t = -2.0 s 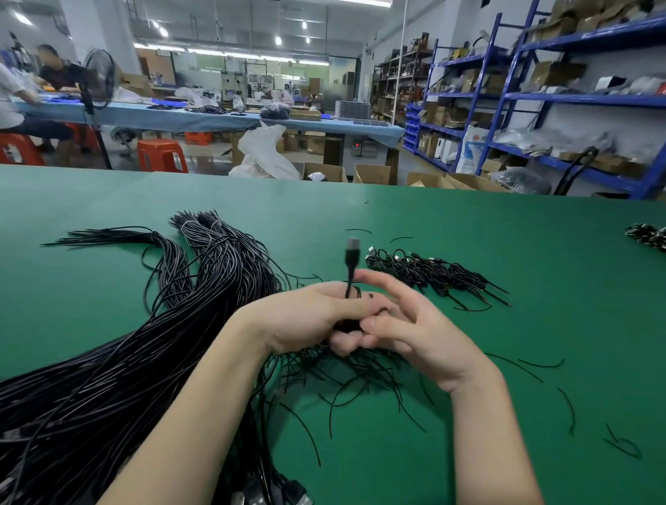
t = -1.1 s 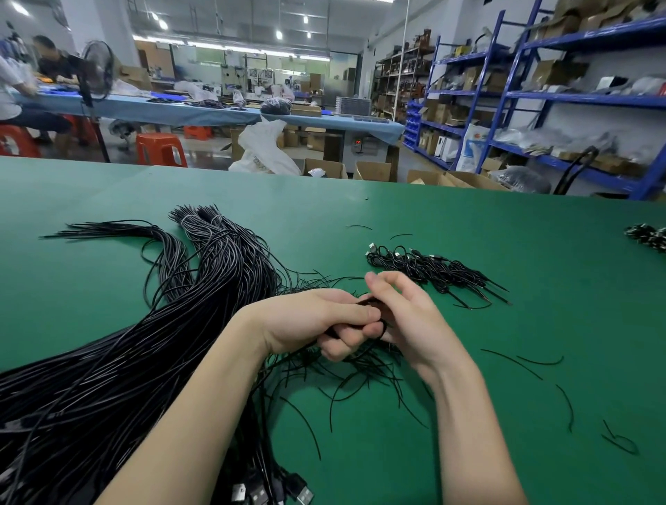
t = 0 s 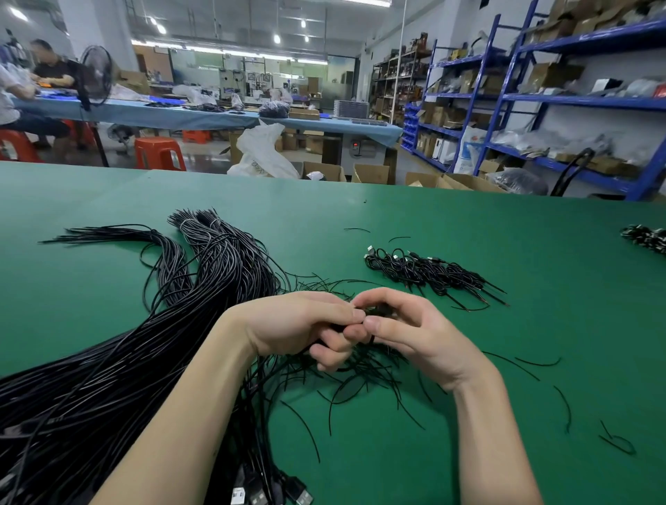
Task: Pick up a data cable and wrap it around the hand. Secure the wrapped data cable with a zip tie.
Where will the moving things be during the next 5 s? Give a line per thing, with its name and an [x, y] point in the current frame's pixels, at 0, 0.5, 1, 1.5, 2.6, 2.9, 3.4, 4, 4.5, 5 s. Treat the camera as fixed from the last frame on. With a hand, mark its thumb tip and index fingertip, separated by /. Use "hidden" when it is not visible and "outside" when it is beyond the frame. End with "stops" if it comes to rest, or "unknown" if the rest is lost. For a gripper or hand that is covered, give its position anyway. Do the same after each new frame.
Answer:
black USB data cable: [366, 318] [347, 308] [355, 301] [362, 298] [368, 303] [362, 307] [357, 313] [365, 323] [315, 276] [320, 280]
left hand: [368, 315]/[349, 332] [353, 280]/[347, 303] [353, 272]/[348, 296] [361, 277]/[365, 295] [373, 286]/[379, 303] [370, 287]/[371, 308] [374, 303]/[371, 319] [377, 307]/[386, 320] [314, 277]/[322, 294] [319, 286]/[324, 298]
right hand: [365, 320]/[351, 304] [357, 294]/[355, 284] [369, 282]/[368, 282] [364, 263]/[348, 270] [374, 295]/[358, 280] [365, 276]/[338, 281] [366, 288]/[341, 291] [378, 281]/[355, 291] [356, 325]/[364, 306] [371, 305]/[373, 302]

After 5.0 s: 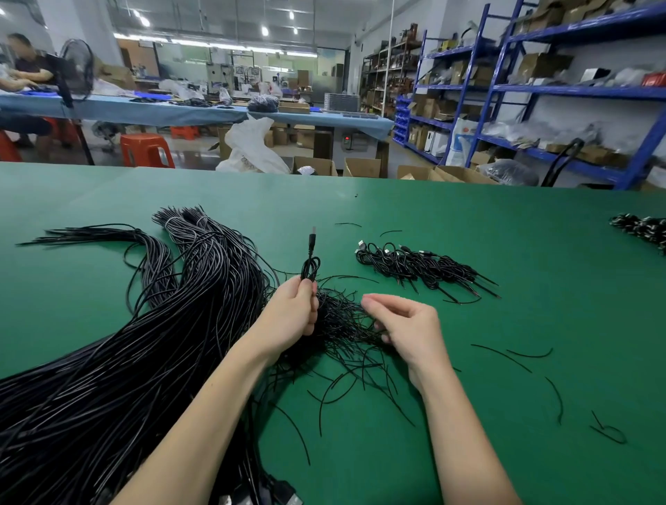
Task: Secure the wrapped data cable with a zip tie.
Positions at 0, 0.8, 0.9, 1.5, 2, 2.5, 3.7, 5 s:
black USB data cable: [309, 276] [330, 285] [329, 282] [332, 276] [357, 284] [391, 320] [350, 290] [352, 286]
thin black twist tie: [356, 300] [340, 291] [342, 291] [331, 284] [350, 286] [382, 317] [344, 287] [349, 285]
left hand: [308, 282]/[313, 295] [330, 293]/[334, 305] [330, 292]/[332, 305] [329, 279]/[332, 292] [358, 287]/[349, 298] [389, 320]/[375, 325] [333, 292]/[335, 287] [341, 294]/[343, 294]
right hand: [361, 300]/[363, 297] [349, 289]/[355, 286] [350, 287]/[357, 284] [344, 293]/[343, 289] [356, 299]/[349, 299] [392, 324]/[385, 316] [353, 300]/[341, 279] [350, 290]/[348, 291]

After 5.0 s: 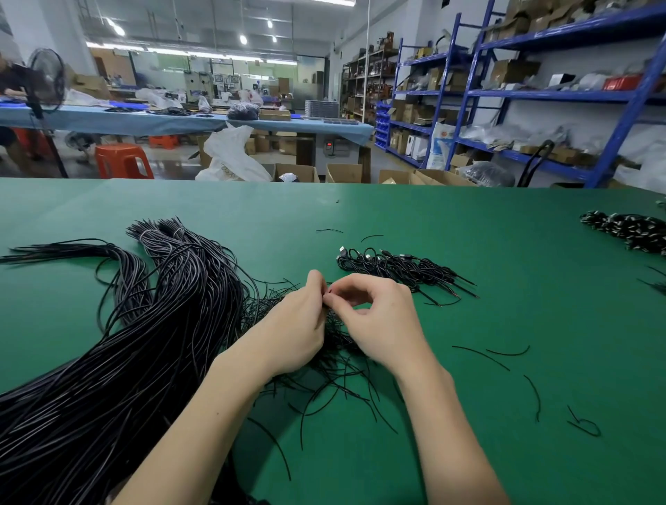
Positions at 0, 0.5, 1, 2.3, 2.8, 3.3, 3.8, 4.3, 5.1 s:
black USB data cable: [330, 295] [329, 298] [335, 302] [339, 308] [317, 290] [325, 290] [310, 286] [318, 292] [315, 286]
thin black twist tie: [326, 294] [327, 298] [336, 300] [345, 314] [321, 292] [328, 299] [318, 289] [322, 300] [320, 288]
left hand: [319, 303]/[321, 303] [319, 310]/[323, 309] [335, 304]/[333, 303] [342, 313]/[347, 301] [321, 294]/[329, 294] [324, 297]/[326, 289] [321, 291]/[318, 284] [313, 302]/[313, 293] [318, 292]/[320, 289]
right hand: [327, 298]/[325, 300] [327, 306]/[324, 298] [338, 301]/[337, 300] [345, 321]/[338, 320] [321, 291]/[328, 298] [322, 300]/[321, 302] [322, 295]/[324, 287] [318, 312]/[320, 314] [320, 288]/[321, 297]

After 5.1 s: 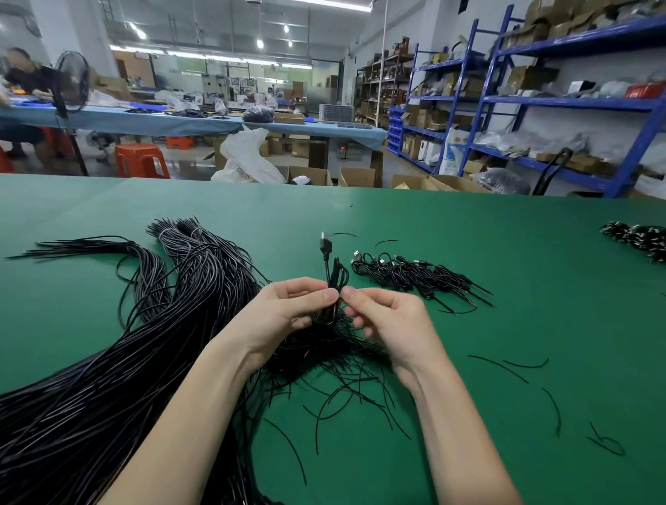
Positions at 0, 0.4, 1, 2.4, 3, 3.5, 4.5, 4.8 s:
left hand: [338, 296]/[339, 293] [339, 293]/[341, 283] [341, 289]/[344, 284] [331, 286]/[332, 292] [332, 279]/[339, 289] [333, 281]/[335, 287] [338, 297]/[340, 288] [329, 287]/[326, 292]
right hand: [339, 293]/[340, 301] [342, 300]/[338, 300] [342, 292]/[340, 298] [351, 307]/[349, 291] [339, 288]/[342, 288] [344, 284]/[342, 283] [348, 305]/[343, 311] [339, 302]/[340, 300]

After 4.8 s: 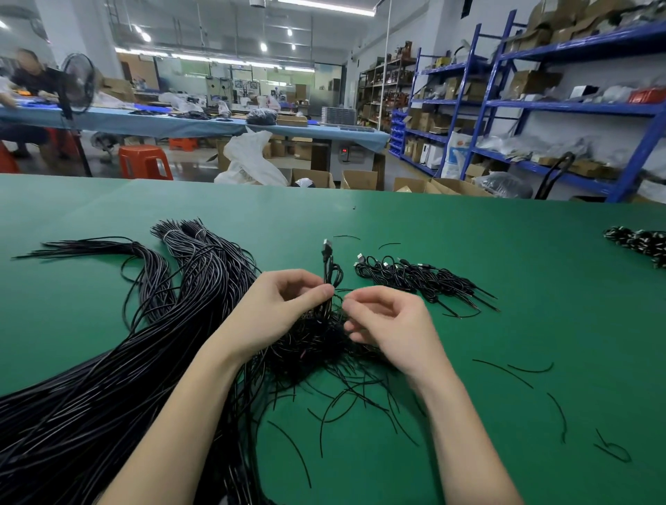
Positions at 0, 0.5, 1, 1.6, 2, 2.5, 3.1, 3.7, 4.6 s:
black USB data cable: [330, 288] [333, 295] [344, 304] [356, 309] [352, 312] [352, 310] [351, 316] [353, 304] [366, 268]
thin black twist tie: [340, 295] [339, 298] [342, 304] [351, 310] [347, 319] [347, 314] [347, 319] [353, 304] hidden
left hand: [334, 290]/[330, 295] [334, 298]/[331, 297] [336, 301]/[346, 290] [344, 309]/[342, 312] [347, 324]/[345, 328] [341, 319]/[342, 319] [341, 331]/[342, 331] [324, 299]/[324, 302] [322, 315]/[324, 320]
right hand: [343, 305]/[344, 303] [341, 300]/[339, 305] [343, 305]/[341, 299] [355, 308]/[347, 303] [347, 312]/[344, 307] [348, 305]/[346, 303] [345, 308]/[344, 308] [352, 285]/[352, 287] [363, 272]/[364, 270]

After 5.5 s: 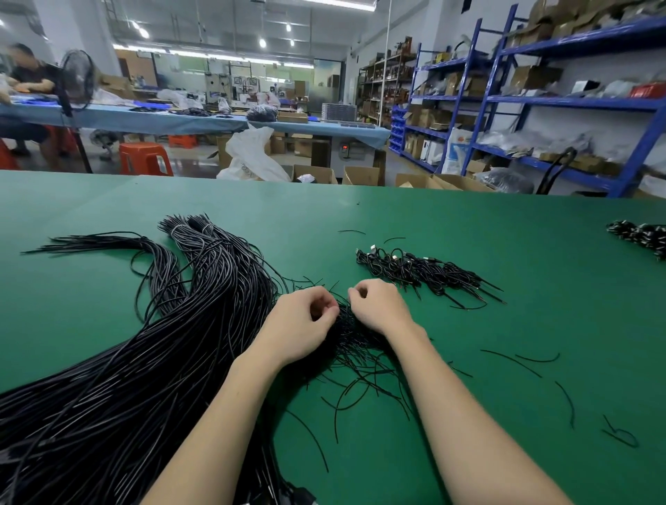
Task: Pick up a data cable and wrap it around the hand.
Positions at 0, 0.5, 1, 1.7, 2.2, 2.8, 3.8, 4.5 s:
black USB data cable: hidden hidden [269, 289] [294, 277] [362, 261] [343, 285] [309, 280] [332, 308]
left hand: [334, 308]/[336, 312] [317, 289]/[314, 293] [287, 304]/[282, 302] [302, 277]/[298, 281] [310, 264]/[317, 279] [346, 292]/[343, 289] [287, 234]/[295, 251] [303, 233]/[314, 239]
right hand: [354, 291]/[353, 304] [356, 298]/[350, 297] [336, 306]/[329, 306] [315, 303]/[310, 307] [361, 255]/[346, 258] [337, 291]/[333, 296] [316, 295]/[316, 294] [364, 321]/[352, 333]

